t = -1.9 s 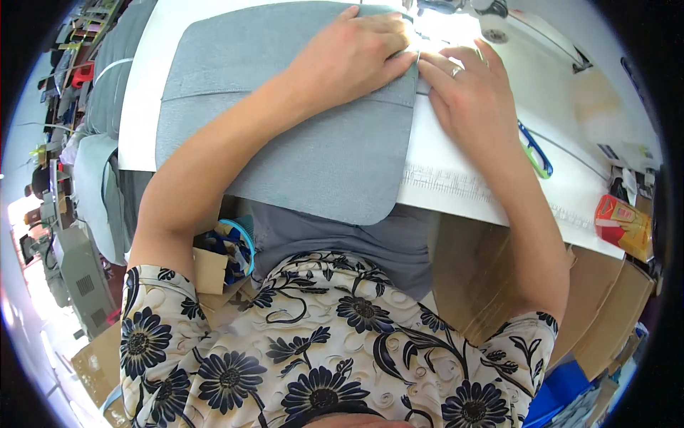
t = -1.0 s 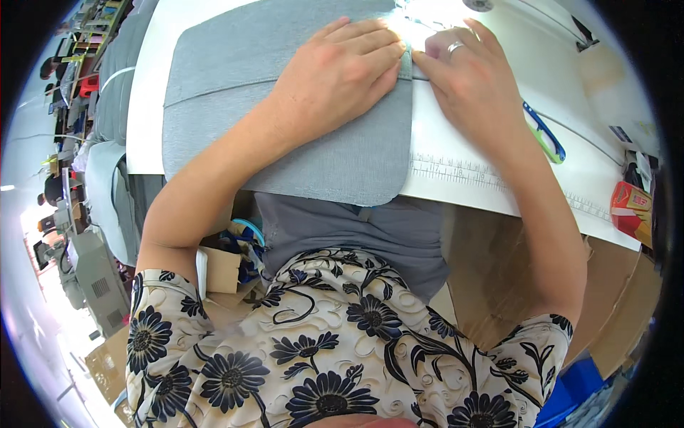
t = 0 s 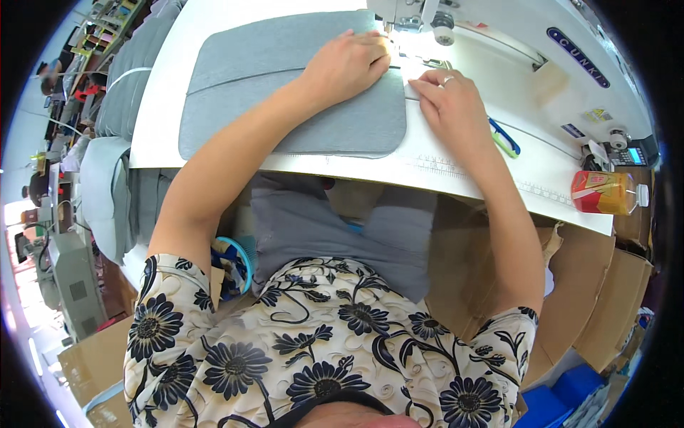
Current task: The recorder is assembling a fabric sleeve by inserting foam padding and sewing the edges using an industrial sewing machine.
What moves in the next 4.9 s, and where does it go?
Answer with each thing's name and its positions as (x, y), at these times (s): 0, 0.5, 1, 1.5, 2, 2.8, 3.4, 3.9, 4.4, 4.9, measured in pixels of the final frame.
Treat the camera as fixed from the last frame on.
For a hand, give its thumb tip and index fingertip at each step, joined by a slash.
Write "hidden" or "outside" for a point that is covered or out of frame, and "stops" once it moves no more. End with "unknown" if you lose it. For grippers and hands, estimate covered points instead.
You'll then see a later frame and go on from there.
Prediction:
gray fabric sleeve panel: (293, 82) (303, 78) (306, 78) (277, 114) (274, 124) (278, 119) (268, 136) (275, 124) (287, 131) (282, 122)
left hand: (388, 61)/(385, 51) (384, 55)/(390, 43) (386, 66)/(388, 50) (372, 118)/(361, 92) (343, 113)/(338, 105) (377, 102)/(371, 92) (375, 100)/(378, 81) (381, 93)/(380, 78) (381, 92)/(377, 80) (373, 95)/(372, 84)
right hand: (423, 96)/(413, 85) (418, 80)/(403, 70) (414, 83)/(402, 72) (403, 111)/(389, 101) (357, 110)/(347, 109) (400, 119)/(393, 110) (406, 123)/(393, 114) (406, 113)/(397, 104) (409, 112)/(400, 102) (410, 109)/(394, 95)

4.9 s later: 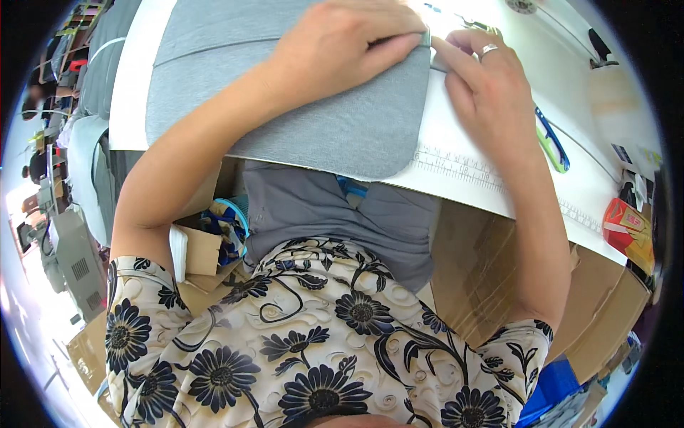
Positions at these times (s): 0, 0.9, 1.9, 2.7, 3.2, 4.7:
gray fabric sleeve panel: (289, 62) (282, 73) (270, 51) (111, 103) (156, 71) (301, 46)
left hand: (410, 40)/(410, 28) (399, 57)/(402, 36) (407, 29)/(415, 10) (264, 248)/(276, 201) (280, 131)/(299, 89) (353, 35)/(344, 33)
right hand: (453, 67)/(436, 46) (445, 63)/(424, 37) (438, 51)/(426, 30) (358, 293)/(342, 271) (340, 163)/(320, 130) (399, 124)/(401, 96)

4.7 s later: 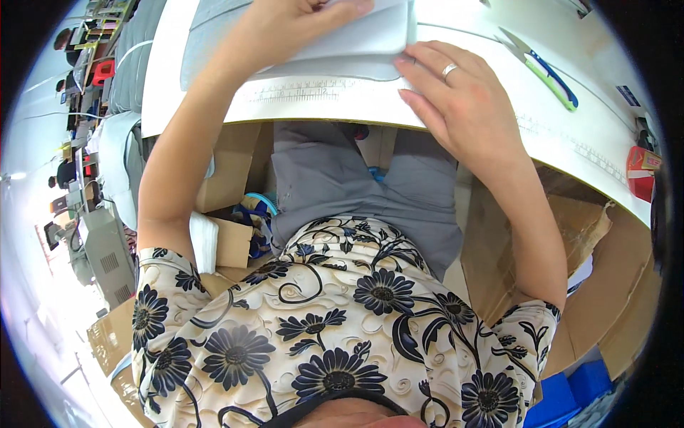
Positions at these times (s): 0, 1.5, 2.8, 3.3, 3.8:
gray fabric sleeve panel: (305, 27) (284, 36) (278, 25) (282, 19) (282, 9)
left hand: (353, 12)/(346, 13) (382, 11)/outside (354, 12)/(361, 0) (369, 24)/(380, 5) (371, 28)/(386, 10)
right hand: (409, 93)/(408, 65) (396, 91)/(396, 68) (392, 39)/(385, 21) (398, 42)/(390, 25) (401, 44)/(396, 26)

